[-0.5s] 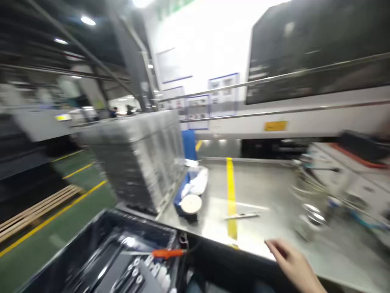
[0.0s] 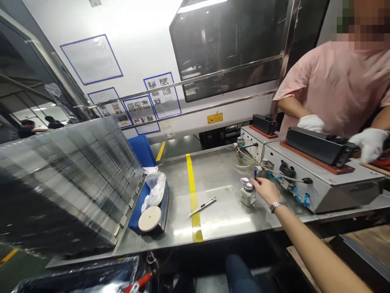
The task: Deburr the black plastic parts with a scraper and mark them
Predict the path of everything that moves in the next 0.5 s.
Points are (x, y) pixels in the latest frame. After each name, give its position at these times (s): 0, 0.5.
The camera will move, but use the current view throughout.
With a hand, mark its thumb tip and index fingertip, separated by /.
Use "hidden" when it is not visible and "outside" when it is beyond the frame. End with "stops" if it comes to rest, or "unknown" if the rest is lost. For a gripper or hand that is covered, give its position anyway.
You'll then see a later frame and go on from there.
blue marker pen: (255, 174) (206, 281)
right hand: (250, 171)/(253, 178) (208, 270)/(204, 266)

